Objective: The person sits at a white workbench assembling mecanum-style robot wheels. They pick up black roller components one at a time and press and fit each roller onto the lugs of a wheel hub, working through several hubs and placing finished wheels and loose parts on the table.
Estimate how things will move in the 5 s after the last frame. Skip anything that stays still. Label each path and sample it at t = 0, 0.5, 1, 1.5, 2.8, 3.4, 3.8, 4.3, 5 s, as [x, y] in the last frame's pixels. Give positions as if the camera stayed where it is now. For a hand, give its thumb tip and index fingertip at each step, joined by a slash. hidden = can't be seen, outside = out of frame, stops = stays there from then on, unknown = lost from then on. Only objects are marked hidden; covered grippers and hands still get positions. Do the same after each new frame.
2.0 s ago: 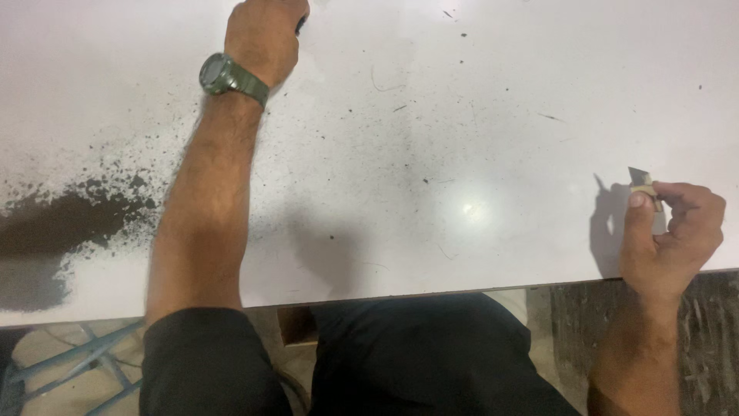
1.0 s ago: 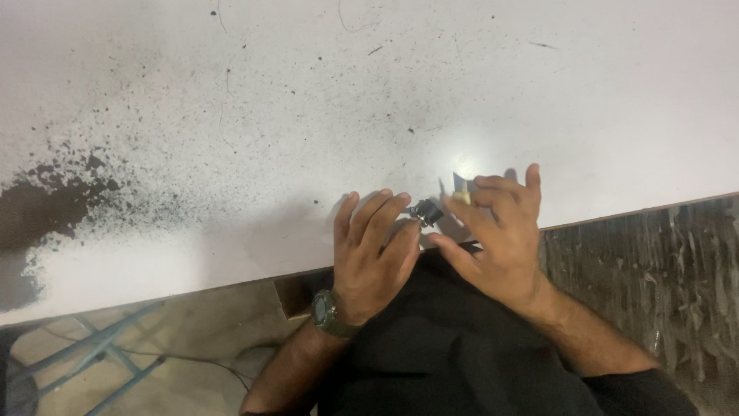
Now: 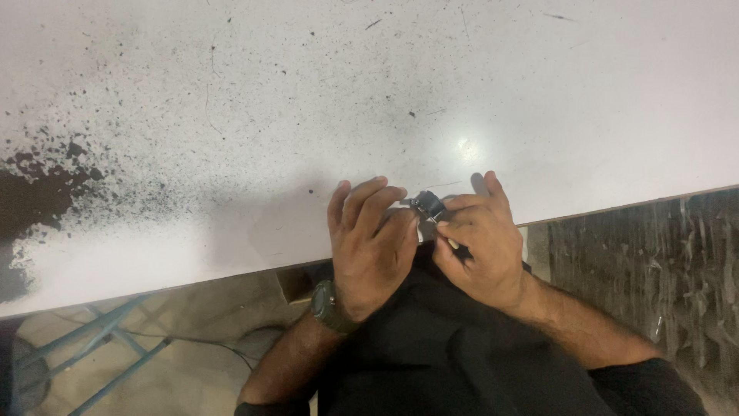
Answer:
small blade with taped handle: [451, 240] [452, 240] [451, 241] [451, 243] [465, 198] [450, 190] [452, 188] [461, 179] hidden
left hand: [414, 221]/[409, 215] [421, 228]/[417, 221] [415, 221]/[414, 214] [416, 221]/[413, 214] [398, 205]/[397, 189] [407, 214]/[409, 200] [417, 222]/[415, 219] [413, 216]/[404, 214] [425, 226]/[415, 223]
right hand: [438, 237]/[443, 232] [440, 235]/[446, 230] [439, 236]/[444, 233] [438, 236]/[444, 233] [452, 225]/[454, 210] [430, 224]/[440, 202] [433, 224]/[444, 203] [442, 226]/[451, 195] [442, 243]/[446, 234]

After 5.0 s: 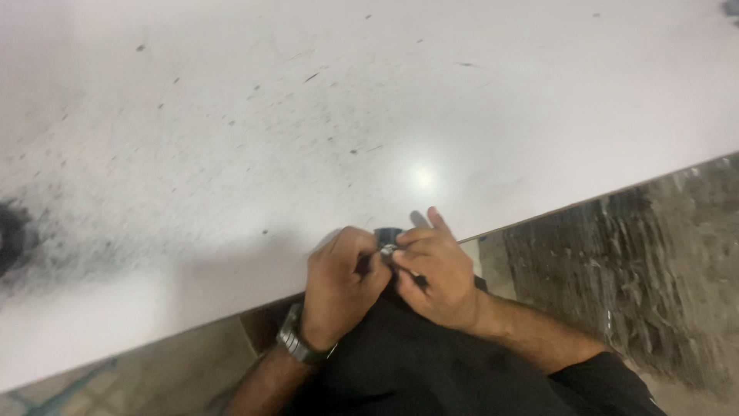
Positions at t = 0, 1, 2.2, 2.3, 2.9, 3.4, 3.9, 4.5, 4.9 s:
black lugged hub with metal centre: [5, 237] [5, 237] [369, 236] [369, 237] [364, 242] [366, 243] [367, 245] stops
left hand: [380, 253]/[370, 251] [43, 292]/outside [375, 244]/[362, 226] [370, 242]/[360, 229] [365, 253]/[363, 246] [369, 243]/[362, 234] [369, 244]/[353, 218] [358, 233]/[355, 227] [358, 240]/[351, 233]
right hand: [399, 266]/[401, 258] [483, 74]/[487, 55] [400, 251]/[406, 232] [396, 252]/[400, 237] [391, 254]/[392, 244] [393, 253]/[394, 243] [400, 244]/[403, 234] [396, 241]/[398, 234] [389, 251]/[390, 242]

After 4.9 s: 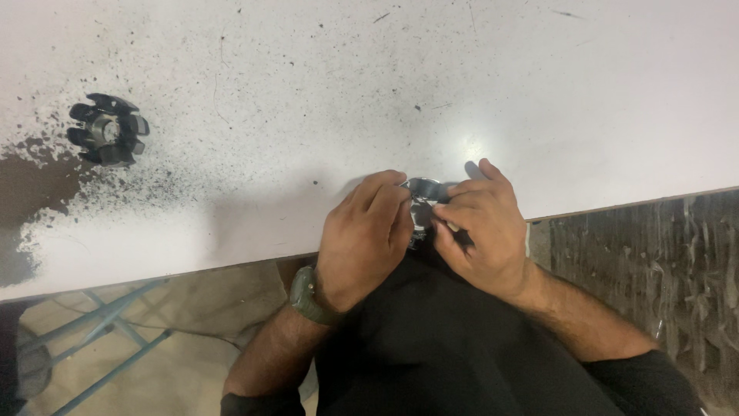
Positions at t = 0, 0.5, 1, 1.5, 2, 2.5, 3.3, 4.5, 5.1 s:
small blade with taped handle: [451, 225] [452, 229] [465, 233] [532, 169] [502, 194] [430, 205] [421, 202] [424, 208] [433, 196]
black lugged hub with metal centre: [420, 211] [416, 212] [418, 214] [574, 91] stops
black lugged hub with metal centre: [107, 129] [107, 129] [107, 129] [107, 129] [372, 202] [384, 190] [376, 190] [374, 199] [380, 200]
left hand: [407, 204]/[401, 195] [397, 212]/[396, 206] [394, 229]/[389, 217] [207, 175]/[56, 97] [427, 219]/[380, 167] [393, 192]/[383, 182] [394, 199]/[388, 192] [392, 191]/[386, 190] [375, 199]/[376, 186]
right hand: [436, 220]/[440, 211] [440, 222]/[443, 214] [443, 212]/[445, 202] [529, 171]/[542, 167] [498, 200]/[513, 189] [421, 204]/[423, 189] [412, 202]/[416, 185] [419, 204]/[414, 196] [419, 193]/[423, 182]

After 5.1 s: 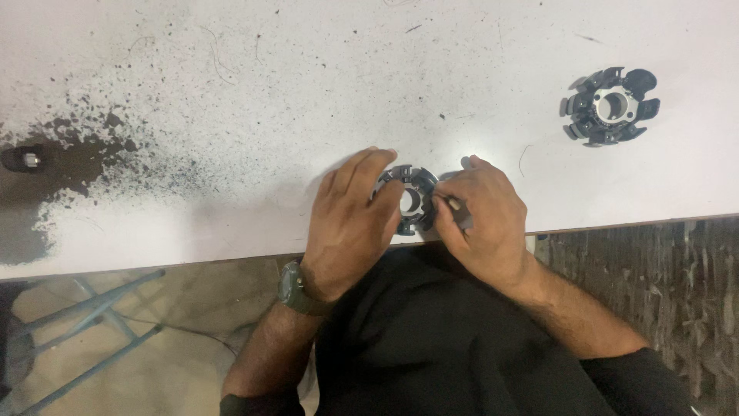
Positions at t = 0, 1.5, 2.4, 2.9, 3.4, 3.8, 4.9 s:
small blade with taped handle: [451, 202] [447, 224] [629, 105] [462, 175] [471, 183] [470, 190] [454, 245]
black lugged hub with metal centre: [408, 200] [414, 211] [597, 125] [622, 117] stops
small black bobbin-shaped roller: [25, 158] [25, 158] [112, 151] [434, 205] [452, 200] [446, 203] [436, 208]
left hand: [394, 201]/[398, 188] [409, 210]/[403, 200] [129, 151]/[109, 136] [420, 212]/[424, 187] [429, 217]/[436, 203] [432, 218]/[432, 211] [426, 228]/[426, 223]
right hand: [437, 199]/[444, 188] [430, 205]/[434, 199] [629, 127]/[642, 116] [450, 233]/[461, 197] [449, 221]/[462, 192] [447, 224]/[461, 198] [441, 238]/[446, 233]

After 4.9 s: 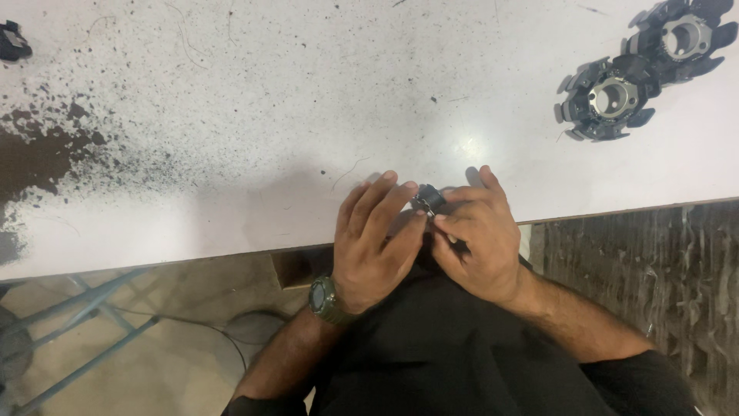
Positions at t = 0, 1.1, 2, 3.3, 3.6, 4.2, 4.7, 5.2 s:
small blade with taped handle: [448, 236] hidden [449, 179] [487, 184] [543, 86] [428, 168] [451, 180] [445, 229]
small black bobbin-shaped roller: [428, 200] [422, 202] [430, 201] [460, 159] [530, 55] stops
small black bobbin-shaped roller: [12, 42] [12, 42] [12, 42] [12, 42] [51, 64] [412, 204] [427, 197] [420, 198]
left hand: [419, 218]/[418, 214] [411, 215]/[409, 212] [411, 214]/[412, 204] [360, 161]/[348, 148] [94, 51]/[48, 47] [402, 188]/[387, 160] [422, 215]/[421, 200] [409, 218]/[403, 215]
right hand: [435, 228]/[439, 224] [440, 228]/[435, 225] [427, 216]/[439, 190] [475, 178]/[476, 174] [537, 96]/[540, 86] [412, 214]/[417, 184] [428, 211]/[443, 192] [437, 227]/[445, 216]

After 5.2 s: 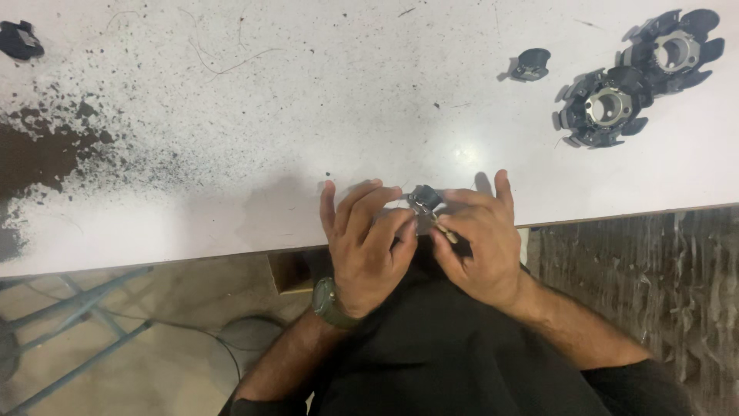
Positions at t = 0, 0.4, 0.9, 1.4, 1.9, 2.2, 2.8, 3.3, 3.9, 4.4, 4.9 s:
small blade with taped handle: [446, 232] [447, 234] [433, 232] [450, 219] [448, 183] [445, 186] [446, 187] [452, 225] [455, 244] [517, 149] [512, 150]
small black bobbin-shaped roller: [424, 199] [422, 199] [420, 197] [423, 199] [429, 199] [428, 200] [430, 203] [433, 206] [433, 207] [459, 126] outside
small black bobbin-shaped roller: hidden hidden hidden hidden hidden hidden [93, 41] [93, 41] [93, 41] [93, 41] [115, 30]
left hand: [410, 220]/[405, 217] [420, 217]/[420, 216] [410, 216]/[406, 211] [405, 217]/[399, 199] [403, 212]/[403, 205] [418, 215]/[418, 208] [414, 209]/[410, 200] [414, 217]/[408, 214] [420, 220]/[412, 219] [406, 175]/[404, 172] [154, 30]/[125, 20]
right hand: [437, 230]/[446, 219] [435, 228]/[438, 221] [430, 235]/[433, 229] [446, 218]/[443, 209] [425, 216]/[437, 190] [426, 223]/[436, 193] [426, 223]/[437, 195] [440, 237]/[448, 226] [437, 236]/[445, 228] [506, 146]/[518, 126] [518, 165]/[501, 166]

